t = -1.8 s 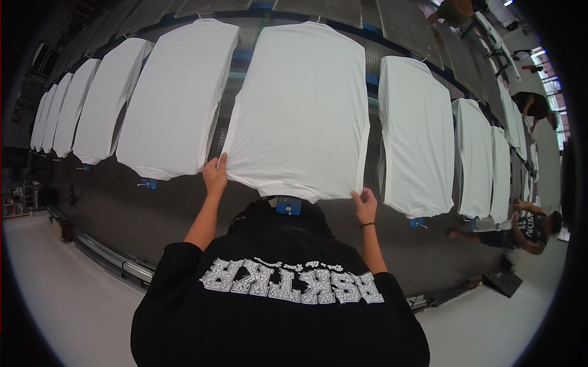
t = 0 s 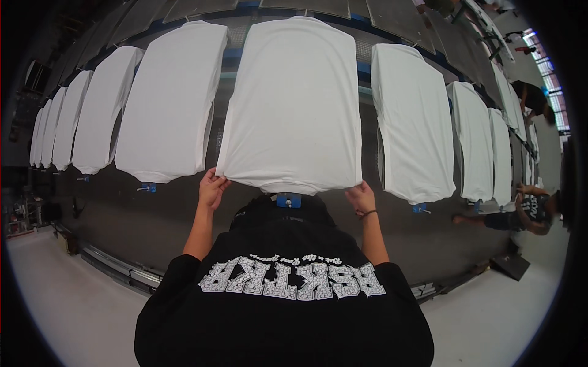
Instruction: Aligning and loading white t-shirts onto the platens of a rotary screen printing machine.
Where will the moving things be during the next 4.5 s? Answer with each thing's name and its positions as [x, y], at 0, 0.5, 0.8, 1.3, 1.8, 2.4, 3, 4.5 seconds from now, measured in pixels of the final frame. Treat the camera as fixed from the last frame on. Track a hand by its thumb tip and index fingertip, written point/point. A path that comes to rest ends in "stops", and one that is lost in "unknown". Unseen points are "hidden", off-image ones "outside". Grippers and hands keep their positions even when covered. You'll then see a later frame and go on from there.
left hand: [223, 175]/[221, 168] [228, 177]/[232, 176] [228, 174]/[233, 170] [278, 192]/[280, 179] [285, 170]/[283, 171] [276, 193]/[287, 185] [284, 200]/[292, 185] [264, 158]/[260, 145]
right hand: [351, 188]/[354, 184] [359, 187]/[356, 184] [358, 184]/[355, 182] [305, 192]/[304, 186] [303, 165]/[305, 164] [302, 194]/[296, 184] [305, 196]/[301, 185] [316, 172]/[318, 159]

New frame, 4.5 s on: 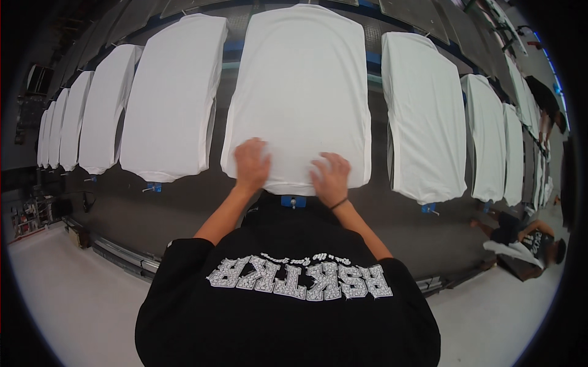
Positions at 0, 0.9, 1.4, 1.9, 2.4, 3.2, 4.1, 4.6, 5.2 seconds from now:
left hand: [267, 156]/[262, 143] [268, 142]/[259, 121] [235, 117]/[225, 117] [230, 119]/[234, 124] [248, 144]/[229, 127] [211, 162]/[221, 162] [249, 156]/[242, 149] [304, 177]/[304, 174] [267, 196]/[263, 195]
right hand: [320, 170]/[322, 156] [341, 147]/[354, 130] [364, 138]/[369, 138] [368, 139]/[364, 143] [364, 148]/[362, 144] [375, 173]/[371, 167] [356, 169]/[361, 165] [326, 171]/[328, 160] [325, 147]/[326, 143]

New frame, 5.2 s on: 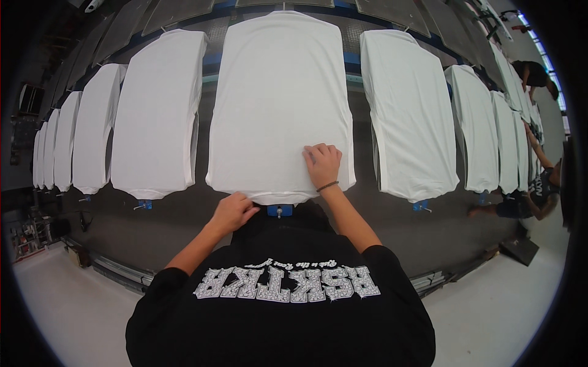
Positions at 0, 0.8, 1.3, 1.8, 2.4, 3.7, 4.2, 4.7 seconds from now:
left hand: [254, 207]/[249, 206] [293, 148]/[292, 147] [299, 151]/[296, 150] [224, 217]/[219, 217] [295, 120]/[294, 120] [283, 186]/[282, 185] [229, 209]/[225, 212] [216, 219]/[214, 218]
right hand: [308, 153]/[309, 148] [336, 177]/[337, 176] [343, 169]/[347, 166] [340, 159]/[351, 153] [338, 159]/[350, 154] [338, 159]/[350, 152] [319, 182]/[320, 174] [315, 182]/[317, 178]

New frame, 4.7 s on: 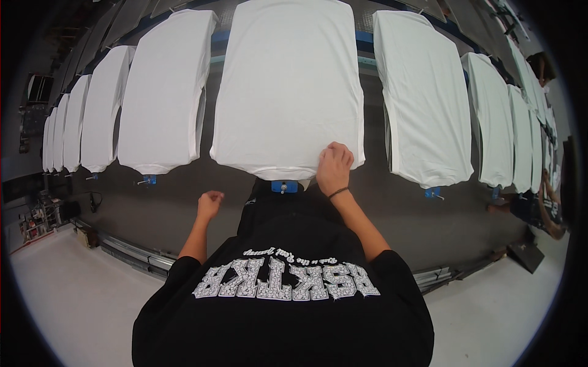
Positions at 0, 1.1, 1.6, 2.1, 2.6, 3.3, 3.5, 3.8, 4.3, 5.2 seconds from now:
left hand: [222, 196]/[220, 195] [219, 156]/[222, 154] [217, 132]/[218, 136] [222, 115]/[225, 119] [220, 104]/[226, 111] [229, 83]/[236, 89] [229, 84]/[236, 88] [234, 85]/[241, 87] [238, 78]/[229, 71] [240, 49]/[227, 53]
right hand: [323, 159]/[326, 155] [363, 157]/[358, 154] [365, 140]/[358, 143] [369, 128]/[361, 131] [362, 113]/[355, 116] [367, 95]/[359, 97] [353, 98]/[348, 98] [364, 93]/[364, 92] [360, 90]/[362, 80] [362, 66]/[358, 75]

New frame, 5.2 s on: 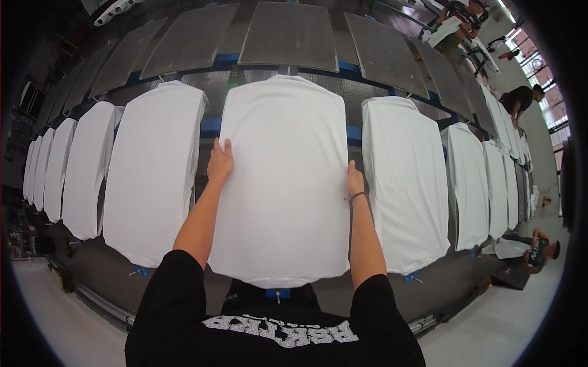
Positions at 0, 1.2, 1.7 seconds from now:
white t-shirt: [282, 179] [280, 160] [277, 150]
left hand: [230, 142]/[216, 141] [236, 90]/[236, 97] [279, 117]/[282, 102]
right hand: [350, 162]/[344, 169] [350, 104]/[346, 112] [333, 99]/[344, 93]

